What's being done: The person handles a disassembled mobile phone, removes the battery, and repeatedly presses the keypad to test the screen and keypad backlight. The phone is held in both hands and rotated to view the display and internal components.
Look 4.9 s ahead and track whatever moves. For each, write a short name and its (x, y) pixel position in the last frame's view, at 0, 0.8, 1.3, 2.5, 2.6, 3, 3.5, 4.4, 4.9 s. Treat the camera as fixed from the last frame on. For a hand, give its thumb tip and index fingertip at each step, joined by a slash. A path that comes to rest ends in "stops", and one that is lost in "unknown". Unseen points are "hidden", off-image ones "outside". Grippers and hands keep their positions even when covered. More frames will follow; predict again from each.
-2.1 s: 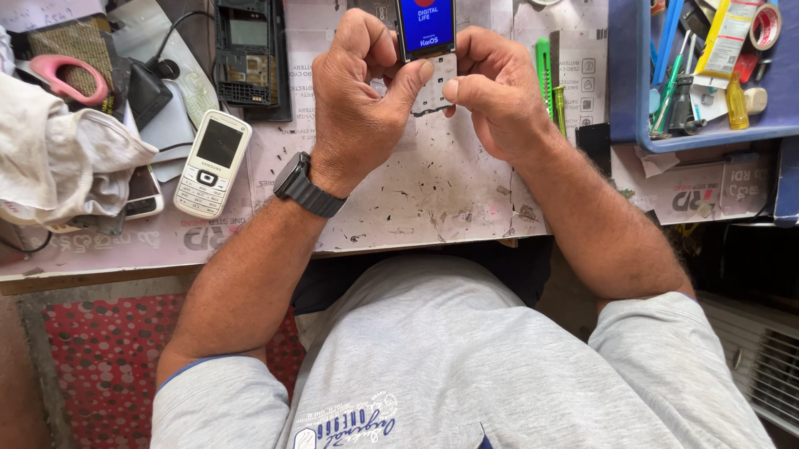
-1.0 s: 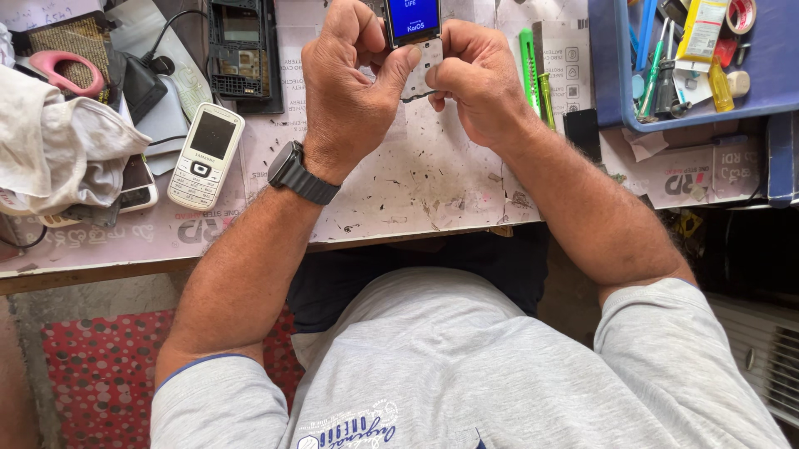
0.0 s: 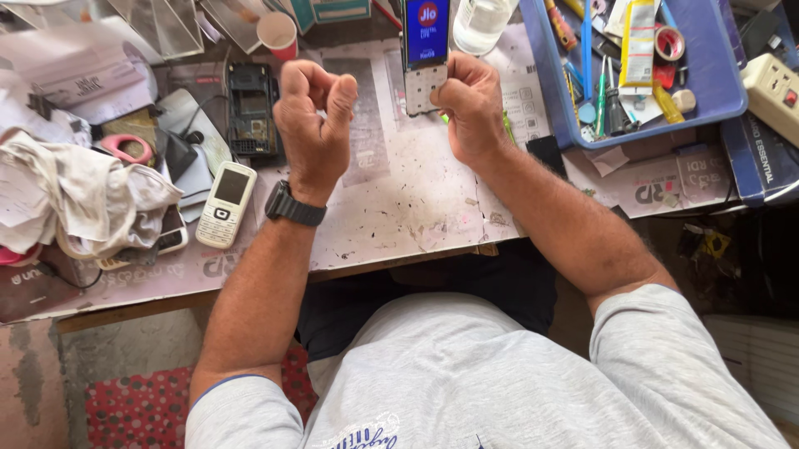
disassembled Jio phone with battery: (427, 52) (418, 59) (422, 65) (392, 165) (389, 168) (389, 169) (390, 169) (398, 51) (407, 62)
left hand: (350, 80)/(329, 87) (349, 76)/(329, 87) (350, 75)/(328, 89) (354, 77)/(340, 86) (355, 78)/(343, 81) (354, 78)/(347, 76) (349, 76)/(347, 78) (332, 75)/(313, 95) (343, 80)/(327, 100)
right hand: (437, 95)/(434, 88) (431, 99)/(425, 91) (434, 101)/(430, 95) (407, 154)/(425, 143) (406, 158)/(424, 146) (406, 161)/(424, 147) (414, 156)/(422, 147) (405, 90)/(403, 88) (409, 99)/(403, 97)

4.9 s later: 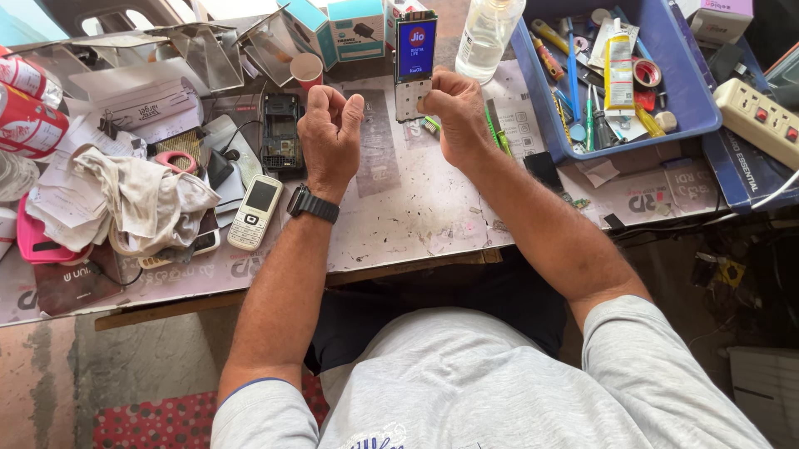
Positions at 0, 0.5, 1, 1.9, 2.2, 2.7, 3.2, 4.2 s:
disassembled Jio phone with battery: (415, 66) (404, 74) (410, 70) (392, 70) (392, 71) (388, 64) (375, 63) (383, 69)
left hand: (361, 83)/(347, 100) (379, 112)/(389, 100) (400, 92)/(401, 88) (386, 94)/(386, 93) (384, 96)/(383, 99) (382, 94)/(386, 94) (370, 88)/(377, 84) (378, 92)/(382, 89)
right hand: (416, 97)/(411, 96) (410, 100)/(405, 97) (417, 92)/(419, 92) (405, 100)/(405, 96) (405, 101)/(406, 99) (403, 100)/(405, 97) (411, 84)/(393, 68) (396, 99)/(392, 91)

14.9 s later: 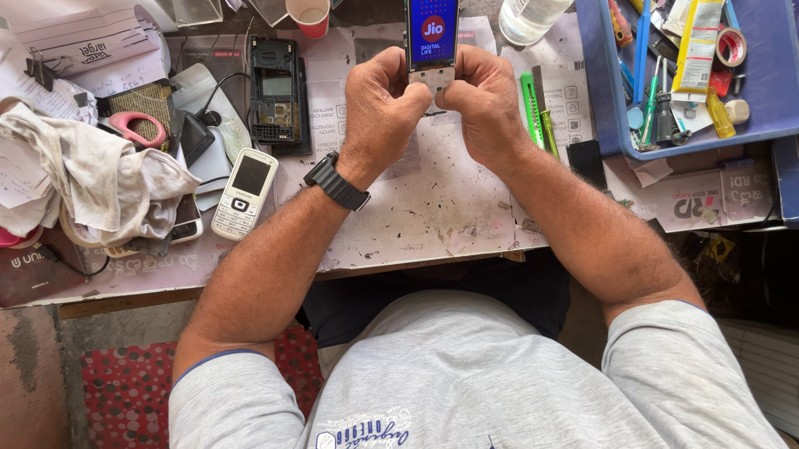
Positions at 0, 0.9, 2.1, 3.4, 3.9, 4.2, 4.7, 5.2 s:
disassembled Jio phone with battery: (432, 49) (434, 50) (434, 51) (435, 65) stops
left hand: (420, 88)/(422, 89) (421, 88)/(422, 91) (427, 87)/(429, 87) (428, 97)/(427, 99) stops
right hand: (444, 98)/(435, 87) (445, 98)/(435, 86) (446, 97)/(438, 89) (446, 108)/(437, 97) stops

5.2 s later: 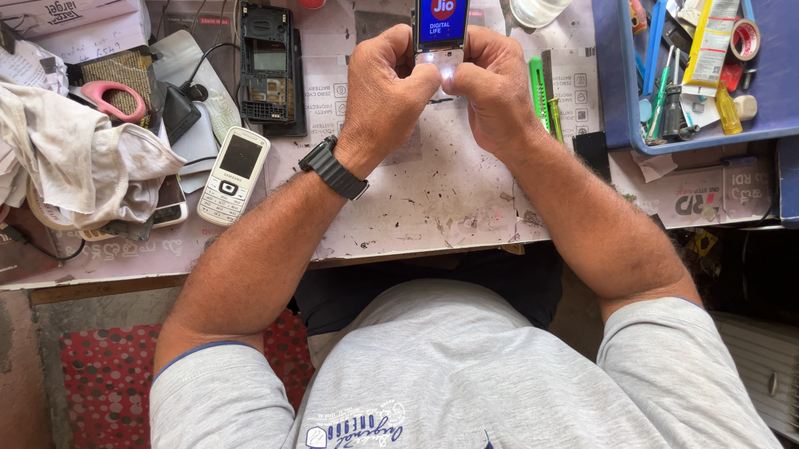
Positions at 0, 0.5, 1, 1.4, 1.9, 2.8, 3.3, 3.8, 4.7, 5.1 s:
left hand: (431, 69)/(433, 72) (435, 68)/(434, 69) (432, 71)/(433, 74) (430, 73)/(427, 77) (429, 71)/(426, 78) (423, 73)/(427, 75) (402, 44)/(402, 41) outside outside outside

